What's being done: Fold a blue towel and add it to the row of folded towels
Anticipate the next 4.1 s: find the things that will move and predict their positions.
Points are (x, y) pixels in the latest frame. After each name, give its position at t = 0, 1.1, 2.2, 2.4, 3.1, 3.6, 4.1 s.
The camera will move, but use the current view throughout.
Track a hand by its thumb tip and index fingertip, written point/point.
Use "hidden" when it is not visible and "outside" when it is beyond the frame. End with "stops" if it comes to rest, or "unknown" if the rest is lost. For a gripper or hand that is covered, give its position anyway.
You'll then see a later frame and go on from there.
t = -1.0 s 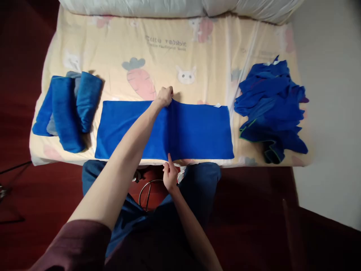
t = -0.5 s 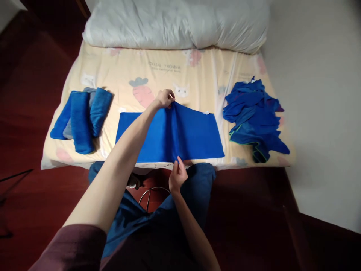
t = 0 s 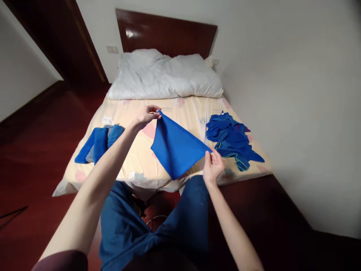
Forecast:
royal blue towel: (178, 147) (169, 154) (159, 145) (159, 150) (159, 152) (158, 157) (159, 157)
left hand: (162, 115)/(161, 111) (125, 133)/(124, 128) (139, 160)/(138, 161) (138, 168)/(137, 165) (138, 169)/(137, 171) (137, 175)/(136, 177) (144, 139)/(141, 143)
right hand: (208, 151)/(210, 147) (215, 139)/(216, 131) (179, 158)/(180, 158) (178, 164)/(180, 164) (181, 167)/(182, 167) (178, 173)/(180, 176) (173, 140)/(176, 144)

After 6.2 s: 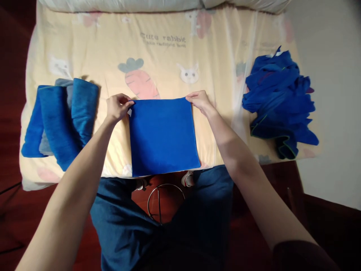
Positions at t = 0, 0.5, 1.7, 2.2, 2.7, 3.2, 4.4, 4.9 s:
royal blue towel: (164, 136) (164, 135) (163, 135) (164, 136) (165, 138) (163, 144) (164, 142) (164, 145)
left hand: (135, 102)/(130, 102) (137, 97)/(135, 96) (154, 128)/(151, 115) (166, 147)/(161, 132) (150, 160)/(146, 144) (127, 187)/(127, 168) (132, 166)/(138, 162) (130, 169)/(134, 162)
right hand: (183, 97)/(186, 97) (183, 91)/(184, 93) (169, 124)/(171, 111) (161, 143)/(158, 131) (183, 147)/(186, 133) (204, 173)/(201, 160) (197, 162)/(191, 153) (198, 159)/(192, 155)

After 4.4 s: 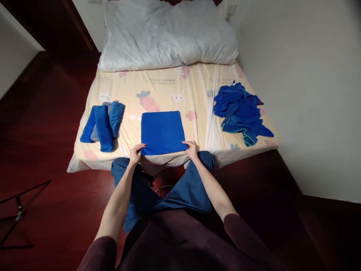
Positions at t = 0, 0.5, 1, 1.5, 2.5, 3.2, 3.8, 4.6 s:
royal blue towel: (162, 132) (163, 134) (162, 133) (162, 133) (162, 133) (162, 140) stops
left hand: (142, 148)/(146, 147) (141, 150)/(144, 147) (141, 148)/(141, 150) (142, 148)/(141, 150) (146, 155)/(149, 145) (141, 158)/(149, 150) (141, 159)/(148, 151) (141, 153)/(141, 151)
right hand: (187, 149)/(182, 142) (186, 146)/(182, 144) (184, 142)/(184, 144) (185, 142)/(184, 144) (181, 149)/(174, 143) (185, 153)/(176, 148) (185, 153)/(177, 148) (185, 149)/(183, 147)

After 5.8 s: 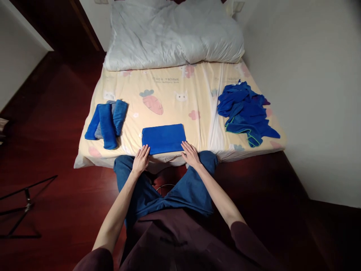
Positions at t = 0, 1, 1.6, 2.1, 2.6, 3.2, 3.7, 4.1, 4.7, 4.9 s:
left hand: (148, 157)/(151, 147) (144, 158)/(150, 150) (141, 157)/(148, 149) (144, 151)/(143, 150) (143, 153)/(142, 145) (150, 156)/(150, 146) (145, 156)/(149, 145) stops
right hand: (182, 152)/(179, 143) (188, 154)/(180, 146) (188, 152)/(182, 145) (187, 147)/(187, 144) (186, 148)/(187, 143) (182, 151)/(179, 144) stops

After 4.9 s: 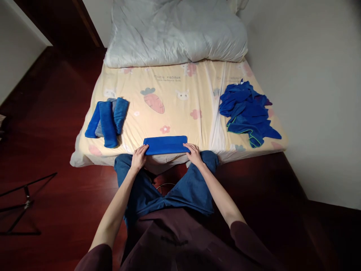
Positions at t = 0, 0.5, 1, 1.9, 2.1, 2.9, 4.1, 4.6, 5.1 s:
royal blue towel: (166, 145) (166, 144) (166, 145) (166, 144) (166, 144) (165, 144) (166, 143) (156, 127) (125, 120)
left hand: (144, 156)/(149, 145) (145, 151)/(146, 145) (145, 149)/(143, 145) (145, 147)/(143, 145) (145, 145)/(142, 145) (160, 150)/(156, 139) (151, 140)/(149, 142) (147, 122)/(144, 120) (112, 114)/(113, 111)
right hand: (188, 152)/(182, 145) (188, 146)/(187, 143) (187, 142)/(187, 142) (186, 140)/(186, 142) (186, 139)/(186, 142) (171, 147)/(170, 138) (183, 145)/(179, 140) (170, 142)/(168, 139) (127, 132)/(131, 127)

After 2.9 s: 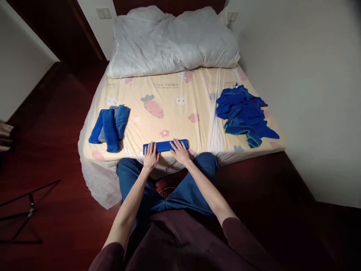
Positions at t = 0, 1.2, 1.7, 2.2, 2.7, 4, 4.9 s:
royal blue towel: (165, 147) (165, 147) (152, 133) (115, 127) (106, 131) (111, 132) (128, 112)
left hand: (160, 153)/(157, 143) (152, 143)/(149, 146) (146, 127)/(144, 125) (115, 120)/(116, 117) (108, 126)/(108, 123) (115, 129)/(115, 127) (138, 131)/(142, 122)
right hand: (171, 150)/(170, 142) (183, 148)/(178, 143) (170, 145)/(168, 142) (129, 137)/(132, 132) (125, 140)/(127, 137) (126, 143)/(130, 140) (176, 146)/(175, 140)

